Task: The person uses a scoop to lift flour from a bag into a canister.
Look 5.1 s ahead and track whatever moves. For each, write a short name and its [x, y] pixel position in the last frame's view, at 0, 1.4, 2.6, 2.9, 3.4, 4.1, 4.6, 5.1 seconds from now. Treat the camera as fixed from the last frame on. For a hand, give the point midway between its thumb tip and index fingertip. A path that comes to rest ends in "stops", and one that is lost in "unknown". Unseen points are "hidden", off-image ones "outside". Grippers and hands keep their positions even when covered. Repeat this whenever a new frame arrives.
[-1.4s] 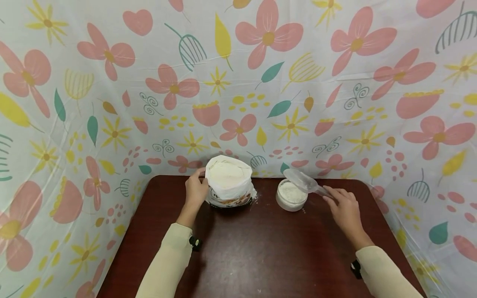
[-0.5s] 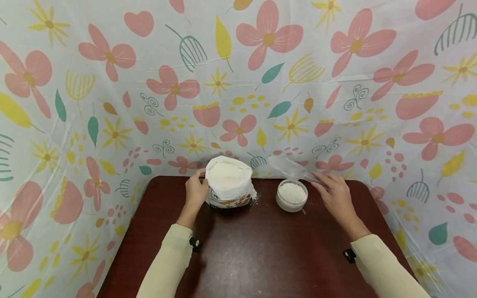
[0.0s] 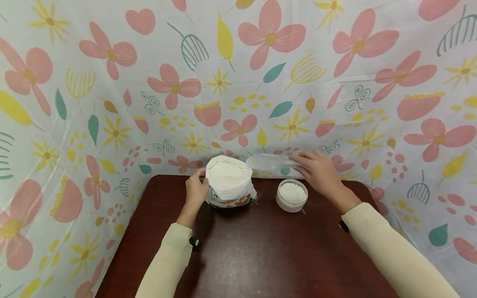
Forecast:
clear plastic scoop: [270, 162] [247, 164] [241, 169] [239, 171] [239, 172] [236, 174] [233, 175] [231, 173]
right hand: [299, 162] [256, 145] [252, 151] [253, 153] [261, 160] [258, 168] [256, 170] [252, 170]

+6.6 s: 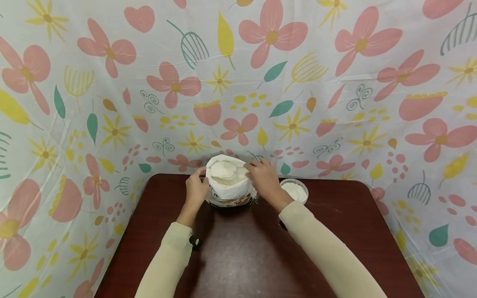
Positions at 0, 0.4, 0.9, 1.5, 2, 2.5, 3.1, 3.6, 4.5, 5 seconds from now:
clear plastic scoop: [230, 170] [232, 170] [236, 171] [241, 170] [248, 167] [262, 169] [287, 172] [302, 182] [304, 186] [304, 186]
right hand: [252, 171] [257, 171] [260, 175] [265, 176] [275, 173] [291, 176] [319, 181] [332, 187] [330, 186] [326, 182]

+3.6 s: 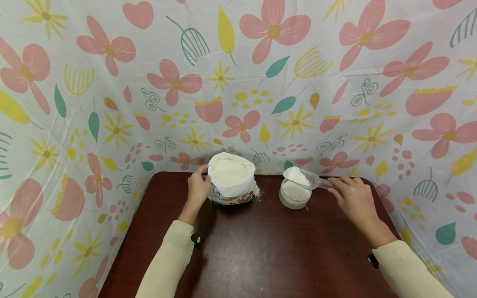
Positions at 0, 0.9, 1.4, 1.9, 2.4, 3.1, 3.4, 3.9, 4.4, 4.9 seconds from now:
clear plastic scoop: [305, 180] [308, 184] [307, 184] [307, 184] [309, 182] [309, 181] [310, 180] [311, 177] [316, 173] [314, 174]
right hand: [335, 185] [334, 184] [330, 179] [331, 177] [333, 171] [330, 172] [330, 170] [332, 167] [335, 164] [340, 172]

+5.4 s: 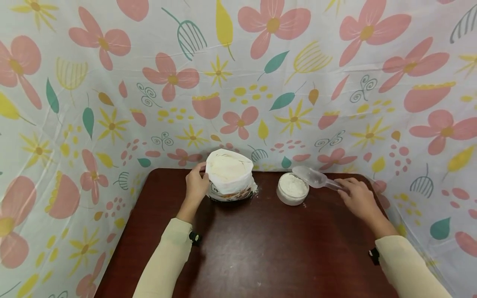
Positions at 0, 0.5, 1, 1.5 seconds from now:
clear plastic scoop: [315, 178] [320, 182] [324, 186] [324, 189]
right hand: [344, 186] [346, 196] [348, 202] [345, 205]

